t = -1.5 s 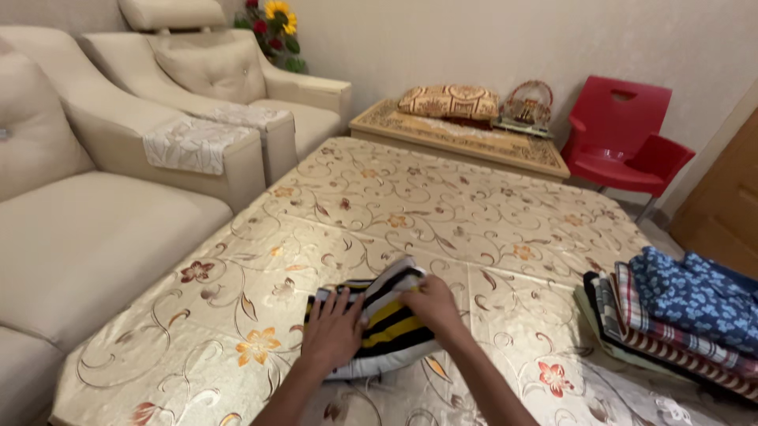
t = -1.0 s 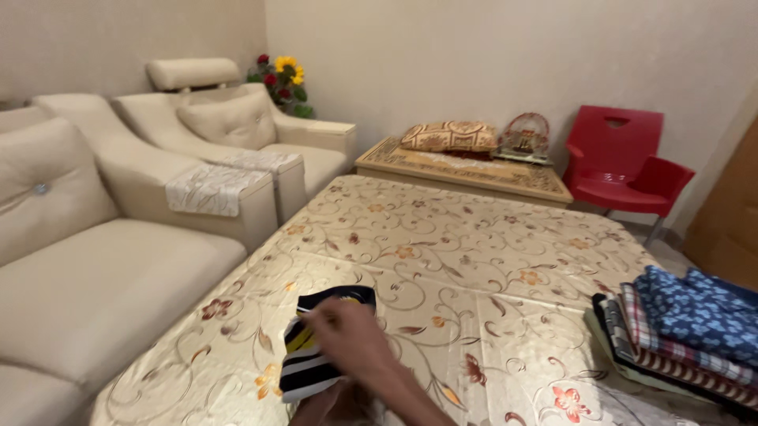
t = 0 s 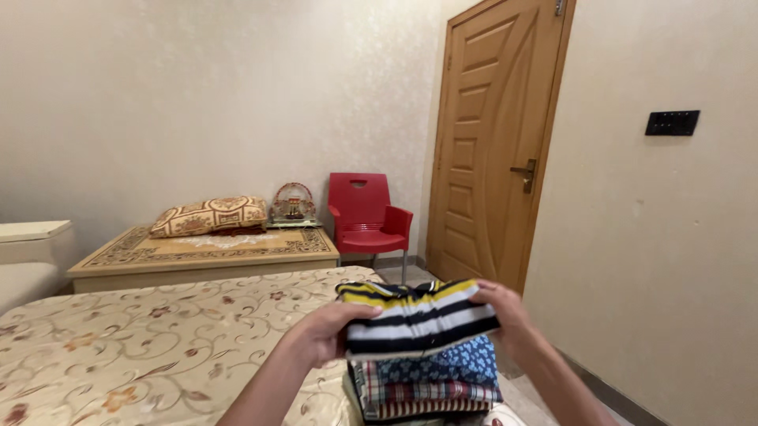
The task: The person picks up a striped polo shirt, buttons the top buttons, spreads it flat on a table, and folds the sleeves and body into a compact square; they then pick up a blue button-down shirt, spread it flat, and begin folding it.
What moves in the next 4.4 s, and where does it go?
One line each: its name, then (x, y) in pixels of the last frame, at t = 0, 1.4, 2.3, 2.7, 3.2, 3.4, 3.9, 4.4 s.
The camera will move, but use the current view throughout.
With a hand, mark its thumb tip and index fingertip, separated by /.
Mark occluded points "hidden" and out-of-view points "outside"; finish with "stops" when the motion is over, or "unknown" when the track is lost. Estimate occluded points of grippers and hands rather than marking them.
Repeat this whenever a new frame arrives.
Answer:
black, yellow and white striped polo shirt: (417, 317) (407, 353) stops
left hand: (377, 309)/(382, 311) (298, 331)/(291, 321) unknown
right hand: (471, 293)/(470, 283) (355, 349)/(359, 332) unknown

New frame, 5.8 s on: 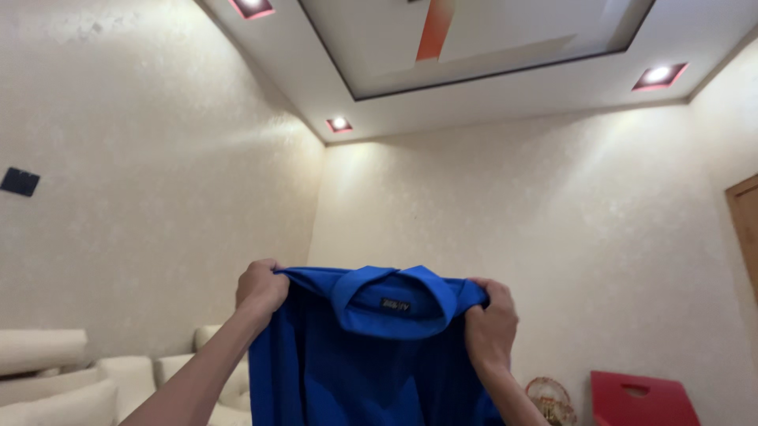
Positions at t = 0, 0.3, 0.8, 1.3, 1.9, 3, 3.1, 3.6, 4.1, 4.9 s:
blue button-down shirt: (377, 367) (391, 374) outside outside outside outside outside outside outside outside
left hand: (281, 281)/(284, 275) (294, 273)/(293, 265) (303, 366)/(294, 367) outside outside outside outside outside outside outside
right hand: (475, 299)/(470, 281) (504, 299)/(498, 281) (500, 396)/(497, 379) outside outside outside outside outside outside outside

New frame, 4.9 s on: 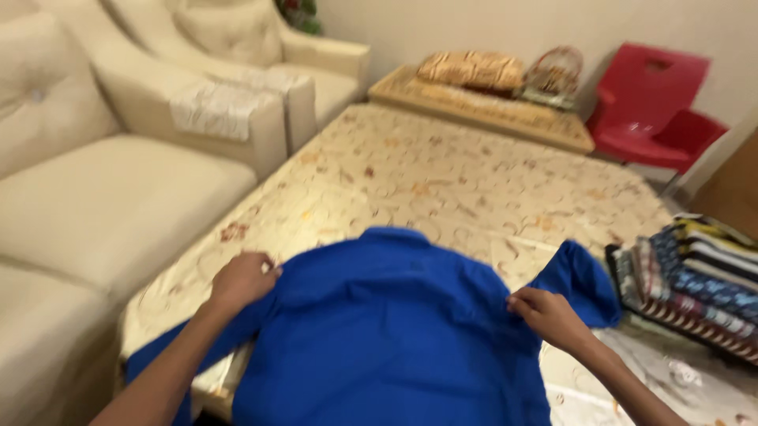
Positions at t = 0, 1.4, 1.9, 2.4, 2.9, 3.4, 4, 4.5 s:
blue button-down shirt: (388, 343) (388, 270) (401, 278) (396, 271) (390, 294) (404, 350) (401, 331) (413, 324)
left hand: (279, 274)/(270, 269) (378, 241)/(374, 231) (318, 242)/(312, 241) (293, 273)/(276, 267) (256, 324)/(256, 310) (314, 314)/(310, 299) (349, 312)/(348, 308) (313, 258)/(306, 254)
right hand: (513, 300)/(510, 301) (577, 294)/(596, 286) (579, 268)/(566, 278) (496, 299)/(511, 311) (518, 339)/(533, 352) (507, 334)/(526, 313) (474, 325)/(474, 313) (565, 326)/(571, 311)

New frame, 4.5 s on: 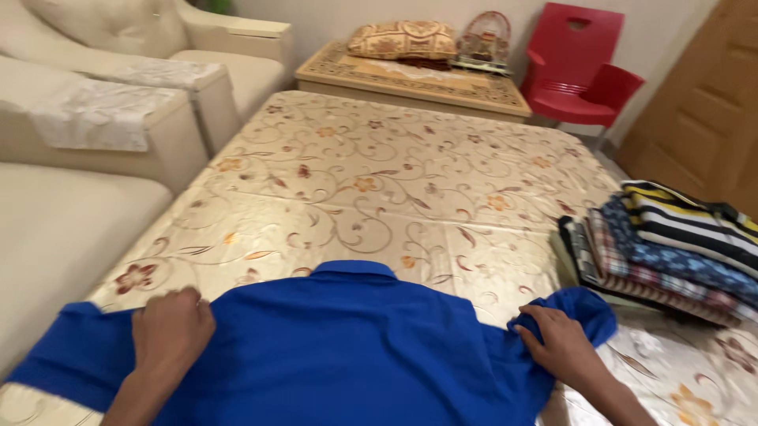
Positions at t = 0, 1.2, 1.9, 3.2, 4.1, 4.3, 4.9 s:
blue button-down shirt: (349, 361) (339, 377) (351, 398) (353, 328) (349, 289) (334, 294) (339, 302)
left hand: (213, 305)/(205, 299) (191, 345)/(179, 309) (266, 334)/(259, 301) (232, 274)/(223, 282) (261, 293)/(250, 261) (259, 290)/(249, 260) (265, 284)/(254, 256)
right hand: (514, 328)/(519, 308) (430, 331)/(442, 302) (452, 325)/(465, 298) (496, 286)/(501, 294) (446, 278)/(458, 257) (402, 270)/(419, 247) (369, 313)/(381, 285)

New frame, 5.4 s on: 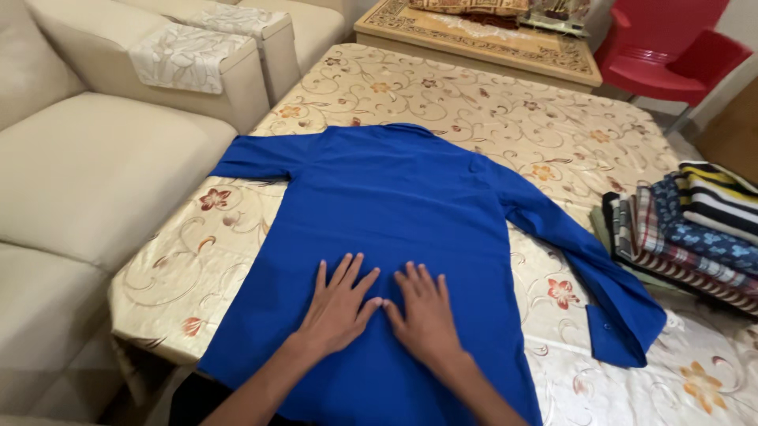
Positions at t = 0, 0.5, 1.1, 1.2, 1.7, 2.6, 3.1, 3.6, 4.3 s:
blue button-down shirt: (388, 258) (393, 249) (390, 223) (389, 228) (393, 243) (370, 251) (360, 216) (371, 210) (419, 251)
left hand: (375, 297)/(370, 266) (331, 267)/(324, 236) (336, 229)/(329, 204) (333, 232)/(327, 207) (275, 323)/(295, 295) (259, 258)/(265, 259) (267, 221)/(266, 224) (291, 169)/(290, 158) (284, 211)/(275, 190)
right hand: (396, 298)/(409, 271) (473, 267)/(487, 245) (462, 228)/(473, 208) (461, 236)/(473, 213) (482, 353)/(479, 318) (492, 289)/(489, 289) (462, 223)/(461, 231) (459, 168)/(464, 167) (553, 247)/(563, 233)

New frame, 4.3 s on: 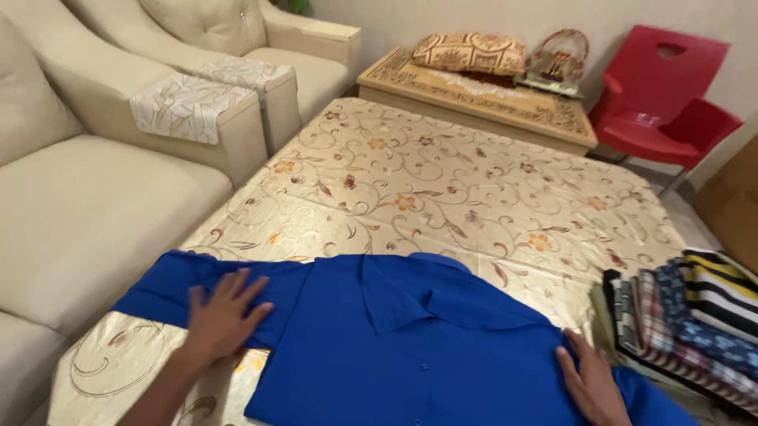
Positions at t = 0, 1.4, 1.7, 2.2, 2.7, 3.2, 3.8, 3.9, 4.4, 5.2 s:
blue button-down shirt: (415, 349) (419, 418) (417, 417) (395, 413) (408, 394) (412, 368) (402, 386) (400, 390) (403, 401) (406, 394)
left hand: (270, 301)/(263, 275) (272, 381)/(261, 370) (242, 417)/(231, 393) (328, 373)/(312, 372) (369, 318)/(362, 327) (415, 300)/(417, 299) (329, 325)/(323, 292) (321, 323)/(314, 292) (333, 311)/(320, 292) (330, 303)/(326, 286)
right hand: (560, 349)/(570, 331) outside outside (466, 422)/(468, 404) (451, 363)/(466, 317) (441, 343)/(443, 318) (470, 357)/(486, 330) (493, 362)/(511, 338) (509, 360)/(527, 350) (513, 345)/(518, 333)

